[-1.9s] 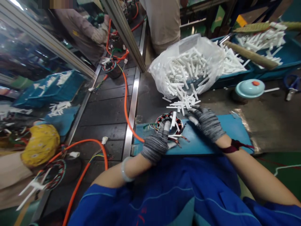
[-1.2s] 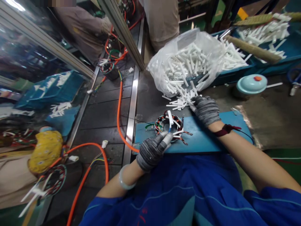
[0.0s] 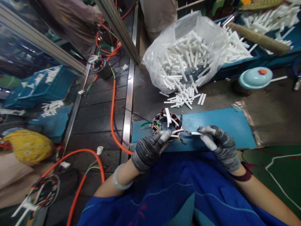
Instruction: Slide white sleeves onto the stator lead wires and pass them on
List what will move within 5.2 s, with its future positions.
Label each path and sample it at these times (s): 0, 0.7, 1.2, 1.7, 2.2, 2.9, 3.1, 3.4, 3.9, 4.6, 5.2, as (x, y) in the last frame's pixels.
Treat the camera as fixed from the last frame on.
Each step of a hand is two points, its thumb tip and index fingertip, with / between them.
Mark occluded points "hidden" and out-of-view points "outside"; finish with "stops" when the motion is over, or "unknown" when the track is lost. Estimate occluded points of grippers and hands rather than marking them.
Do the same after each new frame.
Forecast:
white insulating sleeve: (198, 133) (195, 133) (183, 129) (186, 128) (189, 128) (192, 127) (189, 126) stops
white insulating sleeve: hidden hidden hidden hidden hidden (208, 125) (206, 132) (199, 132) (198, 133) (197, 147) (205, 146)
left hand: (166, 141)/(170, 132) (165, 141)/(172, 131) (168, 140)/(173, 129) (169, 141)/(172, 130) (187, 140)/(187, 135) (190, 143)/(188, 123) (176, 142)/(173, 128) (175, 141)/(176, 133) stops
right hand: (202, 136)/(199, 132) (199, 136)/(196, 133) (187, 127)/(183, 139) (181, 126)/(174, 125) (200, 105)/(195, 102) (202, 128)/(199, 122) (199, 135)/(198, 130) (195, 135)/(193, 130) (195, 137)/(191, 130) (191, 138)/(189, 135) (192, 142)/(189, 139)

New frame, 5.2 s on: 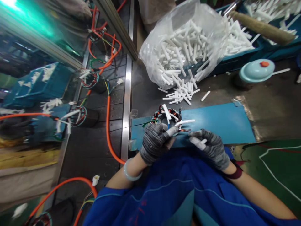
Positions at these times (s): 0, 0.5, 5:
white insulating sleeve: (203, 142) (199, 136) hidden
left hand: (173, 135)/(176, 128) (173, 135)/(176, 128) (149, 135)/(151, 130)

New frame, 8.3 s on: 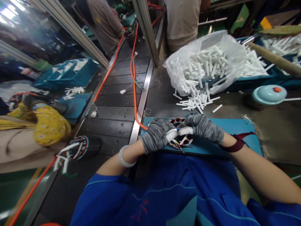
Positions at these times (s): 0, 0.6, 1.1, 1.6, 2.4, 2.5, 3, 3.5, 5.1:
left hand: (176, 132)/(174, 132) (174, 132)/(173, 135) (178, 132)/(171, 131) (182, 134)/(174, 130) (180, 139)/(174, 125) (169, 141)/(164, 132) (168, 142)/(162, 138) (165, 139)/(173, 134) unknown
right hand: (179, 133)/(178, 131) (180, 132)/(177, 131) (187, 130)/(183, 127) (189, 130)/(184, 127) (190, 133)/(185, 127) (186, 137)/(179, 128) (182, 136)/(174, 129) (209, 111)/(207, 105) (198, 127)/(189, 134)

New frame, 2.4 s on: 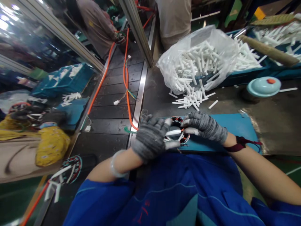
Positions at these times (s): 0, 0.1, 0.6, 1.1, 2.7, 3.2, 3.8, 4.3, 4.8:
white insulating sleeve: hidden hidden hidden hidden (186, 129) (188, 126) (194, 127) stops
white insulating sleeve: hidden hidden hidden hidden hidden hidden (209, 123) (197, 129) (193, 130)
left hand: (176, 138)/(169, 124) (165, 140)/(160, 132) (164, 141)/(158, 138) (162, 138)/(170, 133) unknown
right hand: (186, 131)/(180, 126) (181, 136)/(174, 126) (178, 135)/(170, 129) (204, 107)/(202, 101) (192, 125)/(185, 133) (192, 117)/(186, 118) (210, 125)/(208, 121) (199, 129)/(196, 129) (196, 131)/(191, 129)

